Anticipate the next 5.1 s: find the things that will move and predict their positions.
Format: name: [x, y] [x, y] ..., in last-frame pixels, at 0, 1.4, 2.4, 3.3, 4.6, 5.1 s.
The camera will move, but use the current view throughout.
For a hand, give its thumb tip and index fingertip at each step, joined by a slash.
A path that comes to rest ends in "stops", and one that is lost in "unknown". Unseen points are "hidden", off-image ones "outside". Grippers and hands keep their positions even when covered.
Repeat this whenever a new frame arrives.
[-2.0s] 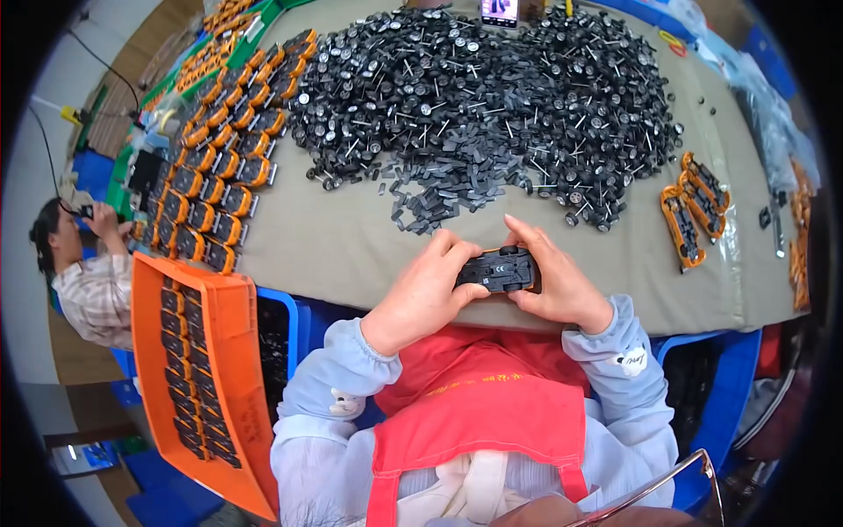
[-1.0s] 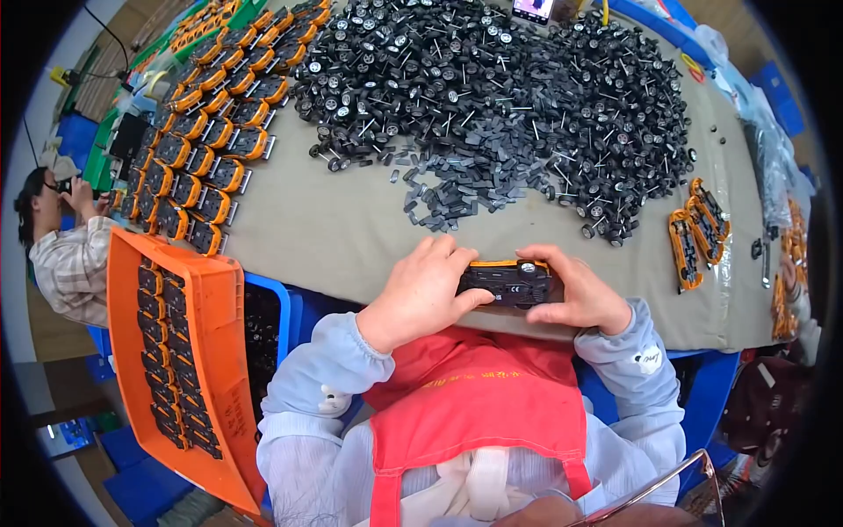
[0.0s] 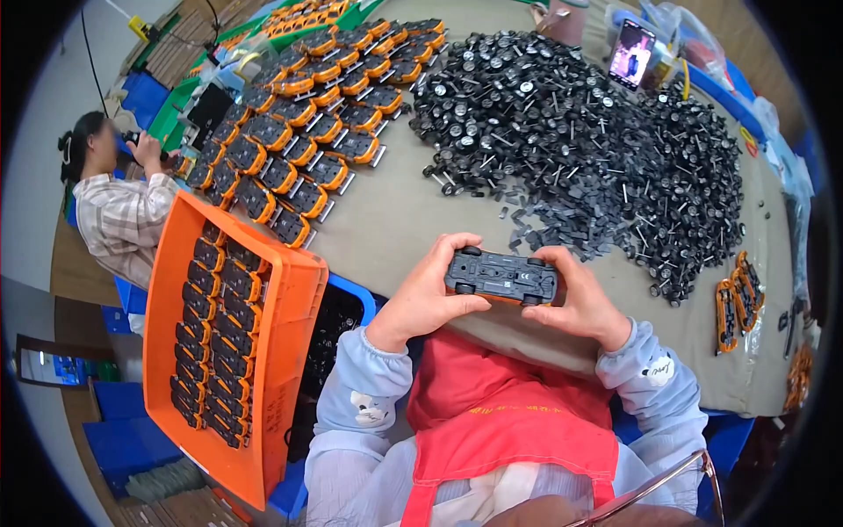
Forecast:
orange toy car with black base: [501, 277] [493, 296] [509, 275] [492, 271] [519, 230] [519, 243]
left hand: [489, 301]/[482, 241] [478, 310]/[484, 268] [498, 253]/[500, 234] [462, 247]/[468, 245] [506, 224]/[508, 205] [510, 234]/[509, 213]
right hand: [528, 314]/[535, 258] [511, 304]/[510, 276] [531, 294]/[514, 269] [519, 300]/[529, 252] [554, 248]/[542, 236] [545, 261]/[536, 241]

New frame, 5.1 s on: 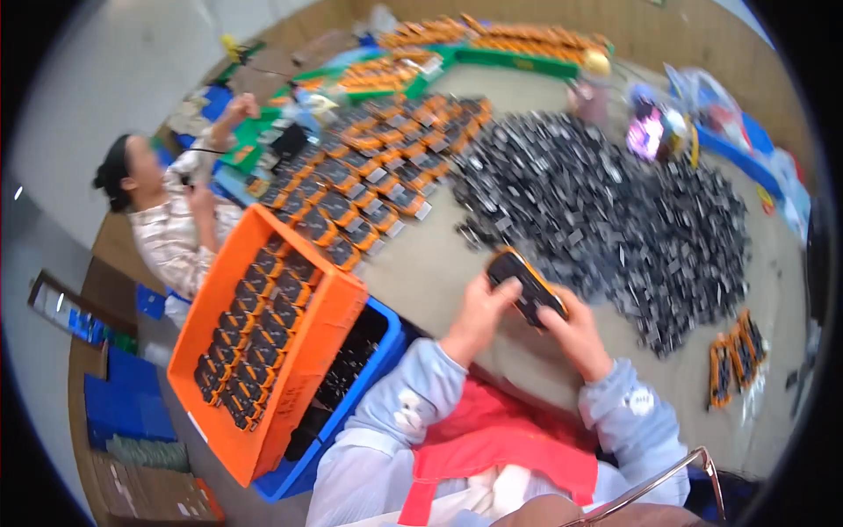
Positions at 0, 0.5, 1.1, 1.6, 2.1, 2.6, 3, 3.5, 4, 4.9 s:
orange toy car with black base: [526, 289] [529, 292] [529, 314] [418, 322] [225, 421] [233, 411] [233, 411] [238, 415] [242, 427] [232, 413]
left hand: [518, 280]/[521, 264] [520, 284]/[522, 264] [509, 288]/[518, 275] [408, 291]/[422, 274] [211, 402]/[208, 410] [225, 403]/[224, 407] [222, 406]/[219, 408] [227, 410]/[227, 413] [242, 433]/[235, 427] [268, 428]/[242, 402]
right hand: [545, 305]/[541, 289] [545, 315]/[544, 293] [542, 327]/[534, 309] [537, 326]/[531, 294] [555, 306]/[545, 293] [561, 311]/[554, 300] [562, 314]/[556, 304] [560, 317]/[555, 306] [566, 316]/[562, 303] [559, 316]/[552, 308]

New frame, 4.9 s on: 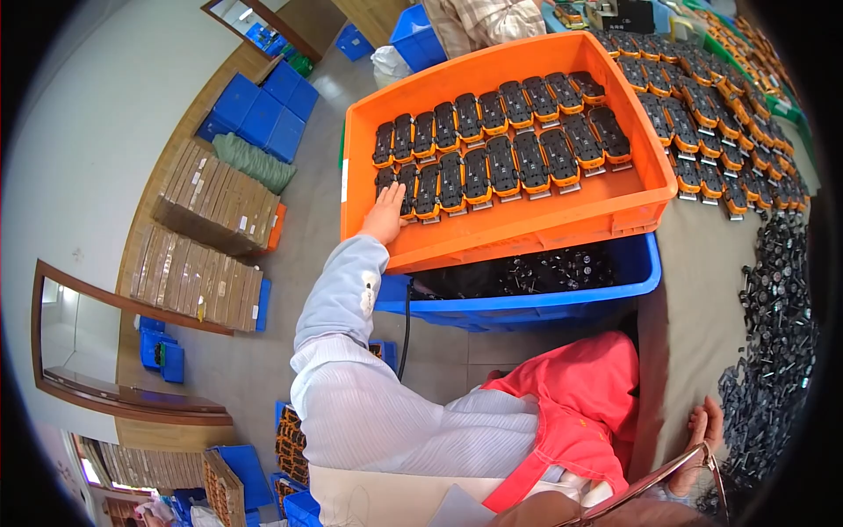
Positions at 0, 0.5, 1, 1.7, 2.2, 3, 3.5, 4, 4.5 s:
orange toy car body: hidden hidden hidden outside [672, 515] [679, 495] [679, 485] [673, 461] [674, 455]
left hand: [406, 226]/[404, 185] [442, 217]/[435, 174] [653, 294]/[693, 281] [691, 487]/[697, 490] [723, 427]/[728, 428] [724, 409]/[725, 411] [700, 419]/[706, 427] [660, 421]/[667, 432] [652, 416]/[657, 427]
right hand: [706, 411]/[709, 398] [702, 416]/[705, 405] outside/[697, 526] outside outside/[673, 521] [654, 515]/[683, 497] [651, 509]/[681, 489] [658, 484]/[676, 462] [660, 476]/[677, 456]

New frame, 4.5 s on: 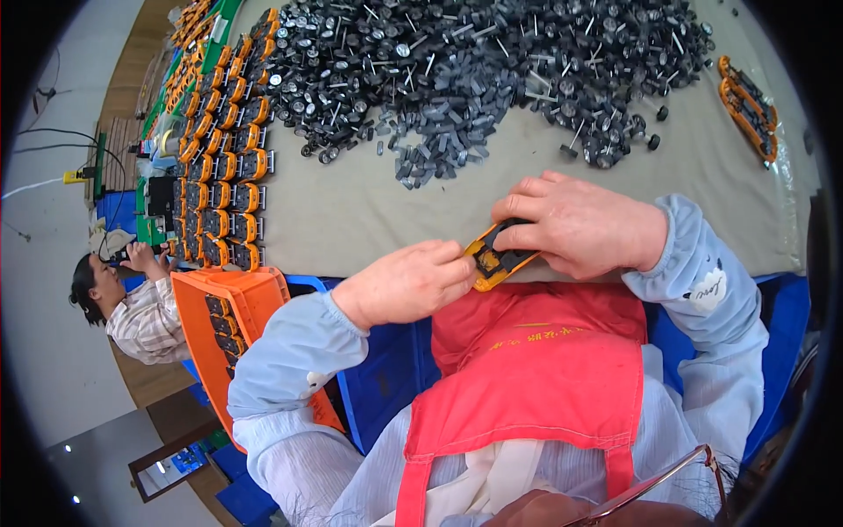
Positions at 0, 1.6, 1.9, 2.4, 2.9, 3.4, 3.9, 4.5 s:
orange toy car body: [506, 252] [507, 233] [507, 233] [513, 232] [509, 231] [511, 227] [453, 194] [438, 180]
metal axle with black wheels: hidden [372, 217] [388, 233] [477, 240] [469, 236] [476, 234] [430, 201] [415, 188]
metal axle with black wheels: hidden [555, 221] [554, 222] [548, 224] [543, 228] [543, 220] [469, 187] [453, 172]
left hand: [452, 290]/[470, 277] [384, 230]/[365, 203] [404, 247]/[382, 209] [486, 265]/[481, 216] [461, 263]/[467, 233] [465, 265]/[467, 202] [420, 235]/[415, 171] [398, 211]/[391, 164]
right hand: [540, 261]/[507, 246] [582, 253]/[578, 237] [575, 254]/[570, 240] [564, 252]/[554, 223] [558, 253]/[536, 209] [629, 247]/[627, 195] [710, 314]/[710, 312] [688, 316]/[696, 313]

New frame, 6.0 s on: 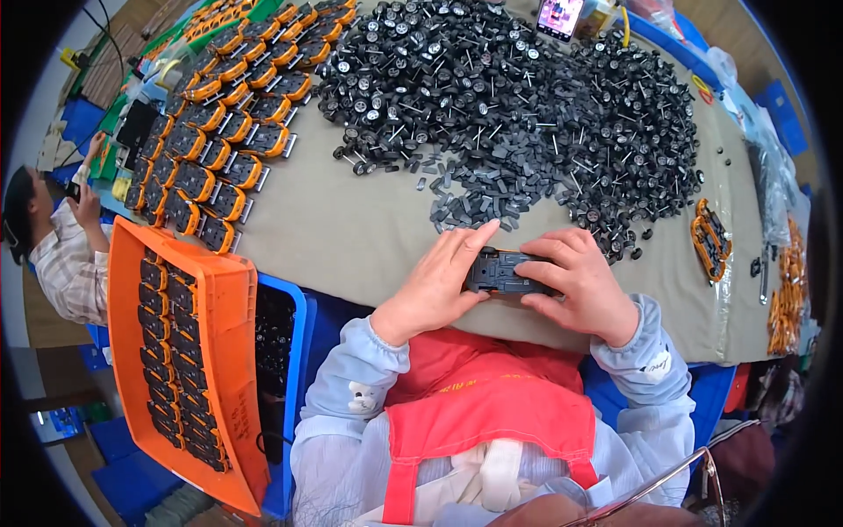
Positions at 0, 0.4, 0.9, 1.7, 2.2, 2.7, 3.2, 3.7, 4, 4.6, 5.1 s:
orange toy car body: [507, 274] [509, 276] [522, 273] [328, 318] [227, 299] [209, 295] hidden hidden hidden hidden hidden
orange toy car body: [706, 248] [706, 248] [706, 248] [706, 248] [706, 248] [706, 248] [697, 234] [633, 301] [586, 292] [564, 294] [552, 301]
black toy car base plate: [504, 270] [508, 272] [524, 273] [326, 320] [226, 298] [209, 295] hidden hidden hidden hidden hidden
left hand: [484, 293]/[499, 221] [489, 300]/[503, 229] [507, 303]/[523, 280] [317, 329]/[309, 281] [224, 299]/[226, 292] [230, 301]/[234, 288] [250, 268]/[251, 243] [498, 227]/[500, 221] [497, 223]/[494, 216] [508, 269]/[518, 260] [500, 313]/[519, 307]
right hand: [538, 301]/[528, 269] [536, 304]/[530, 261] [547, 300]/[554, 245] [457, 307]/[441, 275] [524, 220]/[517, 215] [505, 248]/[502, 243] [703, 259]/[714, 239] [642, 326]/[654, 290] [600, 321]/[603, 284] [588, 316]/[582, 282] [577, 318]/[563, 285]

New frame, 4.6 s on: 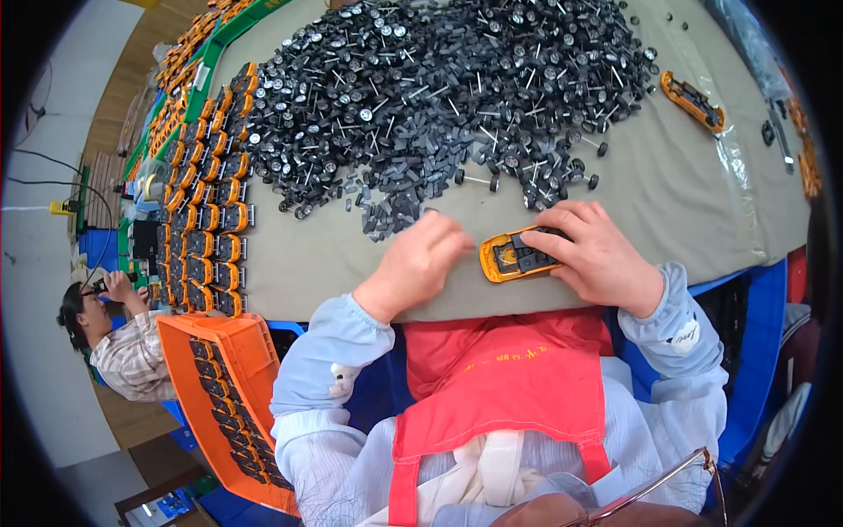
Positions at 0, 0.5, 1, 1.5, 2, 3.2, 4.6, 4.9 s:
orange toy car body: [524, 253] [516, 264] [503, 271] [518, 257] [518, 257] [518, 257] [504, 265] [452, 239]
metal axle with black wheels: hidden hidden hidden hidden [595, 163] [567, 226] hidden [470, 235]
metal axle with black wheels: hidden hidden hidden hidden hidden [373, 214] [478, 268] [427, 253]
left hand: [457, 248]/[463, 236] [463, 293]/[481, 281] [452, 306]/[466, 296] [373, 190]/[371, 189] [455, 179]/[465, 167] [355, 201]/[354, 196] [464, 283]/[467, 237] [424, 276]/[429, 228]
right hand: [562, 267]/[532, 236] [548, 274]/[508, 248] [538, 273]/[509, 246] [599, 196]/[591, 177] [628, 147]/[626, 139] [580, 252]/[578, 237] [551, 284]/[538, 247] [749, 321]/[751, 315]

